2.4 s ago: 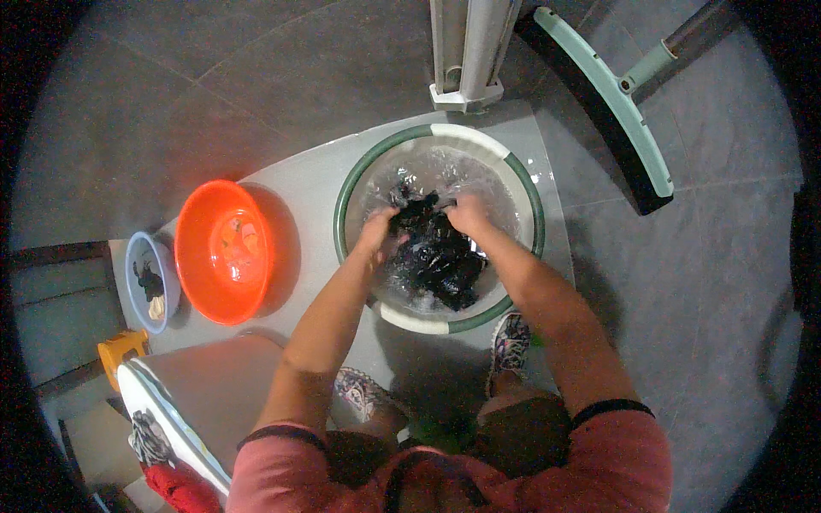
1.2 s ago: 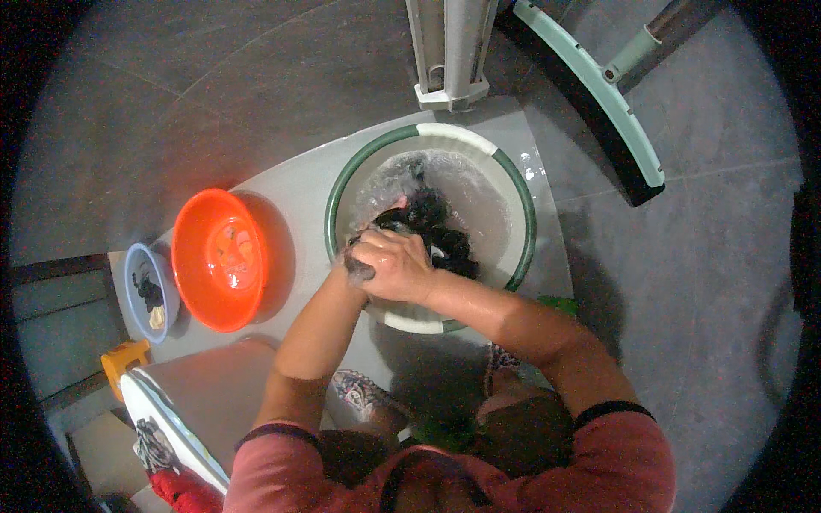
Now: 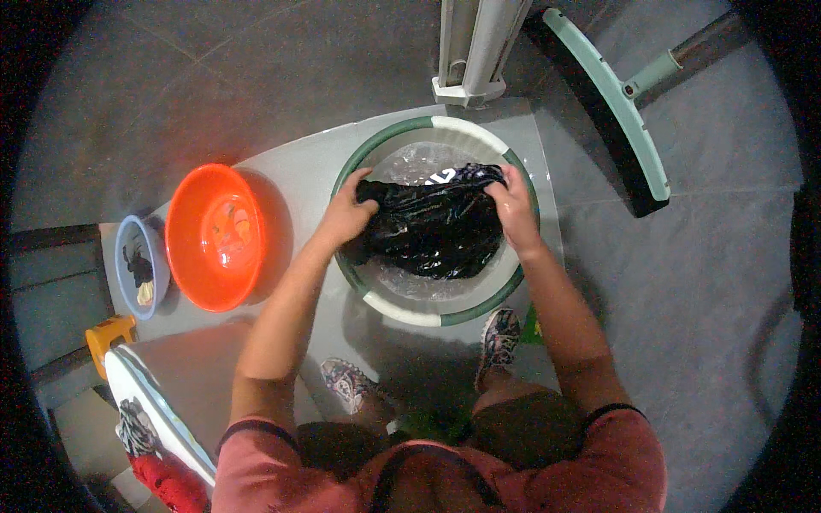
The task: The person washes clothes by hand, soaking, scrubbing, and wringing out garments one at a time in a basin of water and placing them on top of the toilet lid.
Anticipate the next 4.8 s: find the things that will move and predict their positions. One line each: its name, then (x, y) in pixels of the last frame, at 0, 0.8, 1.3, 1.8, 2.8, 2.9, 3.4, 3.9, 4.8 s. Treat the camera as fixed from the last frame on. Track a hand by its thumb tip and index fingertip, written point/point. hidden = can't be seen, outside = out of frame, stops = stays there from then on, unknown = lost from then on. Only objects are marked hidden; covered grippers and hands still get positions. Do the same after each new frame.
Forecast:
black garment with white lettering: (430, 224) (439, 237) (437, 239) (443, 239) (441, 225) (427, 227) (450, 214) (424, 240) (414, 245)
left hand: (377, 203)/(371, 168) (417, 206)/(429, 211) (413, 202)/(415, 204) (426, 196)/(445, 207) (414, 208)/(398, 176) (412, 207)/(395, 185) (430, 214)/(441, 206) (406, 217)/(391, 200) (396, 211)/(389, 207)
right hand: (484, 188)/(486, 166) (397, 219)/(403, 204) (447, 203)/(450, 186) (423, 197)/(433, 189) (460, 188)/(470, 154) (441, 203)/(443, 168) (391, 244)/(390, 226) (445, 216)/(438, 191) (424, 217)/(421, 187)

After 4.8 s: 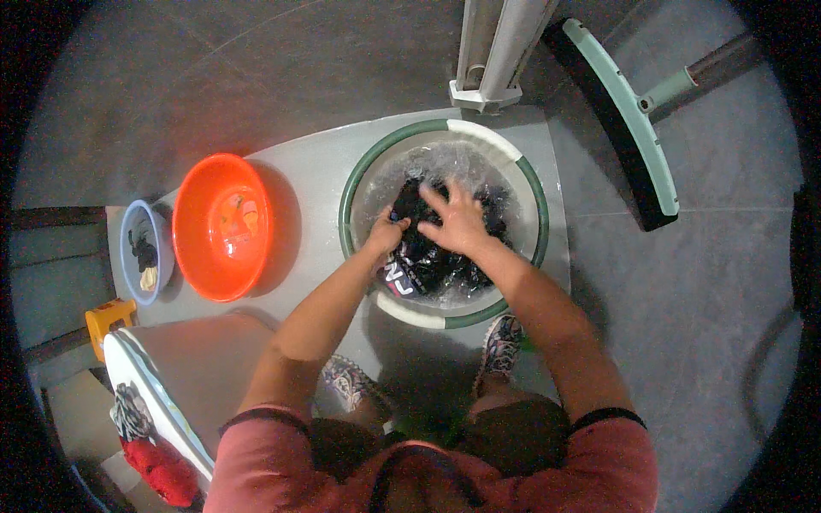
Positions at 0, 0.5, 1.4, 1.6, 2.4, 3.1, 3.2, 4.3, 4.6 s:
black garment with white lettering: (427, 246) (460, 228) (470, 233) (452, 247) (459, 245) (438, 250) (427, 251) (451, 221) (452, 237)
left hand: (412, 210)/(404, 206) (424, 202)/(437, 204) (419, 203)/(428, 202) (428, 207)/(430, 217) (423, 207)/(438, 218) (416, 281)/(408, 266) (415, 278)/(406, 265) (446, 206)/(452, 194) (447, 204)/(440, 200)
right hand: (439, 218)/(438, 189) (389, 239)/(398, 229) (376, 252)/(384, 242) (448, 197)/(457, 189) (416, 221)/(420, 208) (453, 271)/(443, 227) (459, 273)/(453, 233) (391, 246)/(402, 236) (477, 188)/(483, 178)

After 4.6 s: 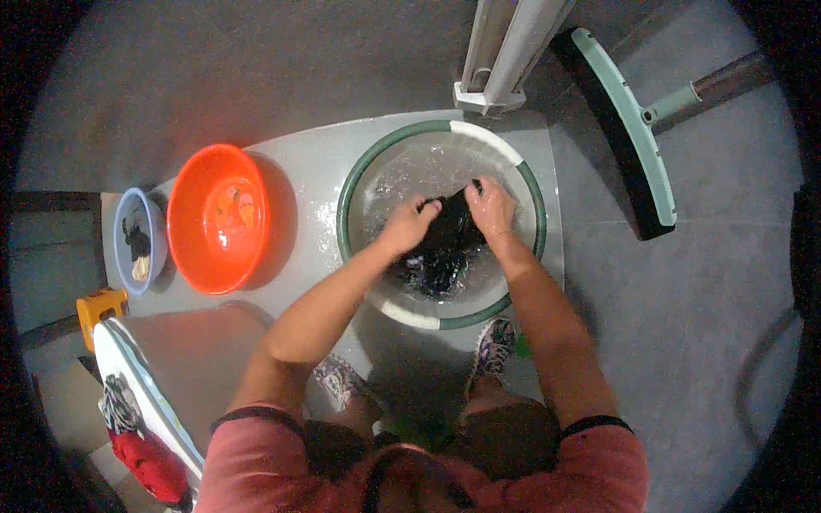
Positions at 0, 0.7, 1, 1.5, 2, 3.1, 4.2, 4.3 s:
black garment with white lettering: (444, 239) (436, 244) (437, 236) (457, 234) (434, 255) (431, 254) (461, 234) (438, 250)
left hand: (440, 206)/(433, 201) (426, 203)/(443, 207) (403, 206)/(395, 200) (430, 197)/(443, 205) (407, 290)/(416, 253) (409, 185)/(423, 196) (420, 209)/(433, 218) (429, 215)/(439, 226)
right hand: (470, 191)/(477, 181) (395, 221)/(399, 219) (467, 209)/(467, 188) (382, 247)/(392, 242) (450, 251)/(459, 213) (422, 226)/(417, 213) (417, 214)/(428, 201) (431, 201)/(442, 190)

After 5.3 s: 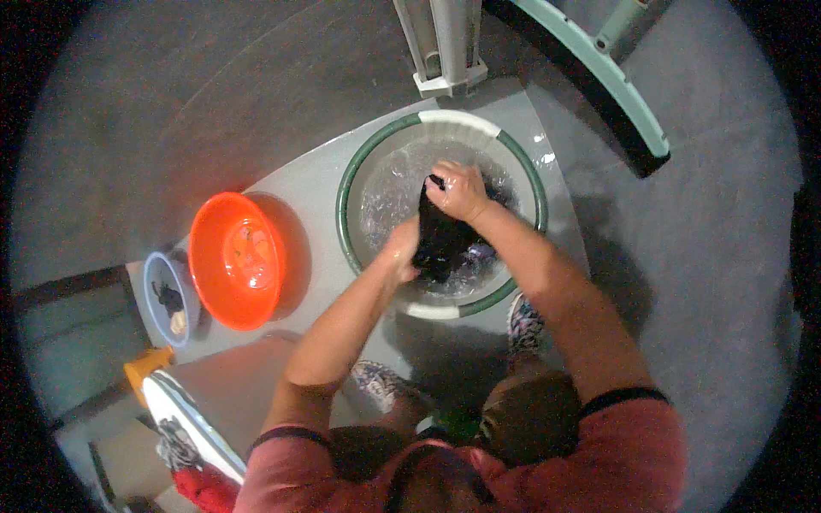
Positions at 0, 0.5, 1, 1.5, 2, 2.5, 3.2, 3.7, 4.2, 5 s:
black garment with white lettering: (446, 237) (459, 214) (461, 221) (441, 254) (431, 224) (454, 228) (424, 221) (432, 229) (435, 215) (445, 214)
left hand: (428, 212)/(442, 219) (385, 192)/(413, 210) (386, 260)/(394, 228) (403, 315)/(414, 296) (408, 225)/(386, 190) (405, 205)/(418, 198) (395, 193)/(413, 196) (402, 202)/(396, 195) (402, 241)/(397, 196) (421, 207)/(412, 199)
right hand: (422, 190)/(429, 179) (379, 238)/(375, 214) (410, 271)/(411, 263) (435, 228)/(430, 218) (437, 221)/(431, 171) (376, 254)/(376, 238) (394, 250)/(400, 235) (445, 197)/(454, 190) (413, 244)/(422, 180) (516, 113)/(505, 88)

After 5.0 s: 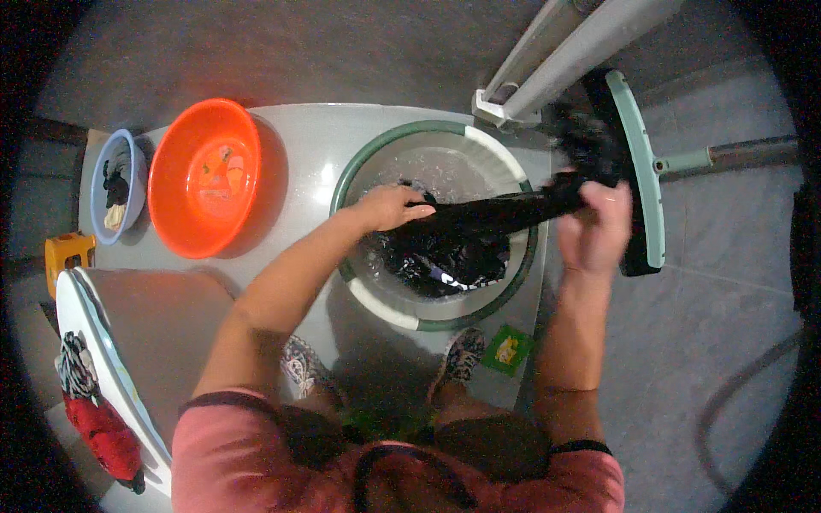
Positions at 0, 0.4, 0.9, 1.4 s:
black garment with white lettering: (462, 231) (442, 238) (450, 244) hidden
left hand: (431, 212)/(421, 199) (417, 208)/(401, 201) (367, 216)/(364, 204) unknown
right hand: (587, 185)/(584, 159) (498, 193)/(506, 175) (507, 224)/(519, 204) unknown

